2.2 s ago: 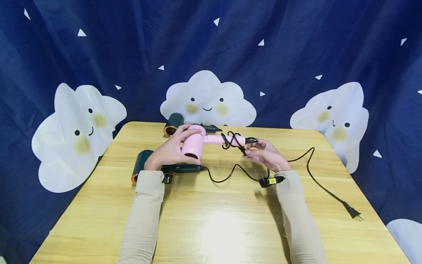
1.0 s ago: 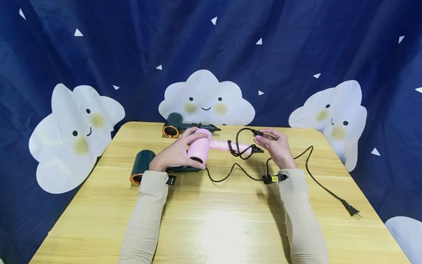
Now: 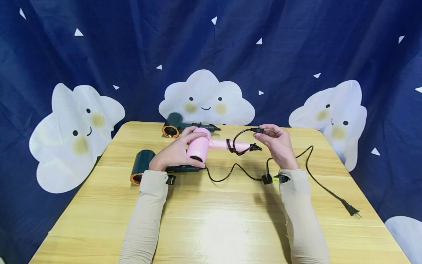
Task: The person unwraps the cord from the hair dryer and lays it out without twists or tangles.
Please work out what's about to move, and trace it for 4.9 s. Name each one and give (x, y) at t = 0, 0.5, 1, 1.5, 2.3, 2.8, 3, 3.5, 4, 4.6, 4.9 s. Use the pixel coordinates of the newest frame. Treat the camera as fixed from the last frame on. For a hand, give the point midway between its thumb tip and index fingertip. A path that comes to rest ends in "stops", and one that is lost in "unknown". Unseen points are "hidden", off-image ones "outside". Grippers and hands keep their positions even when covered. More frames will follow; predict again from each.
pink hair dryer with black cord: (209, 144) (207, 142) (204, 140) (202, 139) (202, 139) (204, 140) (205, 141) (207, 143) (207, 144) (206, 142) (204, 142)
left hand: (205, 152) (202, 149) (199, 147) (197, 146) (197, 146) (200, 148) stops
right hand: (258, 131) (253, 134) (247, 139) (249, 151) (251, 154) (260, 145) (265, 138) (273, 128) (274, 126) (270, 126) (266, 128)

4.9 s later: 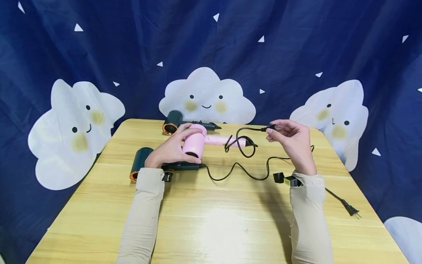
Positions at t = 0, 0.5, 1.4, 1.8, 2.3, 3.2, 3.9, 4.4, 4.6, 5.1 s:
right hand: (268, 127) (262, 135) (256, 146) (259, 147) (262, 145) (266, 138) (267, 130) (271, 126) (273, 124) (276, 120)

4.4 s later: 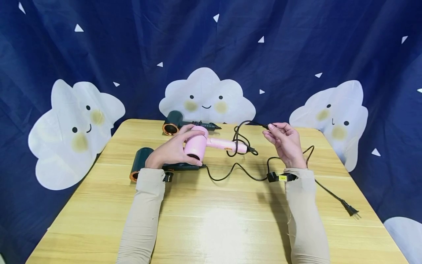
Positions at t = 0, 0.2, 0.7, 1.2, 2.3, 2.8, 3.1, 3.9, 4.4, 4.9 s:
pink hair dryer with black cord: (207, 143) (207, 143) (207, 144) (206, 143) (203, 139) (201, 137) (201, 136) (200, 135) (201, 136) (204, 139)
left hand: (202, 150) (202, 151) (203, 151) (202, 150) (199, 147) (197, 145) (196, 144) (194, 143) (196, 144) (199, 147)
right hand: (271, 126) (273, 124) (276, 121) (276, 121) (267, 128) (262, 135) (262, 139) (256, 147) (254, 146) (255, 138)

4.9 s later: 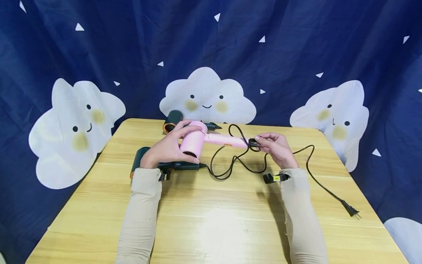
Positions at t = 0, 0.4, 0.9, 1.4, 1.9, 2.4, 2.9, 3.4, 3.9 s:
pink hair dryer with black cord: (204, 139) (207, 144) (207, 146) (205, 147) (202, 148) (189, 144) (179, 139) (172, 137) (169, 137)
left hand: (199, 147) (202, 151) (202, 152) (201, 153) (198, 153) (184, 149) (174, 144) (167, 142) (163, 142)
right hand: (256, 138) (259, 134) (266, 127) (279, 120) (305, 115) (338, 109) (344, 108) (342, 116) (337, 137)

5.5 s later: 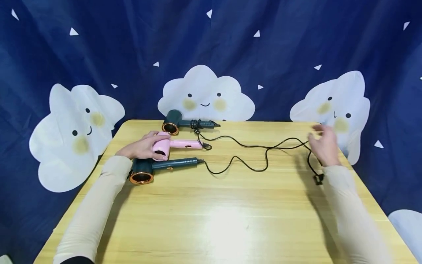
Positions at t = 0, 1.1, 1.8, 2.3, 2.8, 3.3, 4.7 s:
pink hair dryer with black cord: (171, 144) (166, 143) (158, 143) (158, 143) (163, 142) stops
dark green hair dryer with copper rim: (156, 166) (150, 168) (145, 169) (144, 169) (145, 168) (153, 176) (163, 175)
left hand: (166, 149) (158, 150) (151, 149) (149, 147) (131, 157) (138, 161) (155, 109)

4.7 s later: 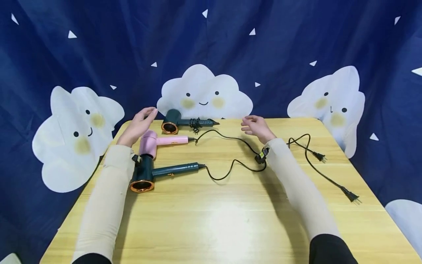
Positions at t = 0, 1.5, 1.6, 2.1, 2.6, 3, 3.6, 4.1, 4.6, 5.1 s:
dark green hair dryer with copper rim: (183, 122) (185, 123) (184, 123) (185, 124) (185, 123) (187, 114) (196, 118) (207, 129) (210, 132) (208, 135)
left hand: (154, 108) (163, 118) (164, 118) (164, 120) (165, 119) (169, 112) (175, 116) (192, 127) (199, 129) (200, 132)
right hand: (243, 118) (218, 121) (217, 121) (212, 121) (212, 117) (217, 110) (228, 111) (242, 123) (246, 128) (245, 131)

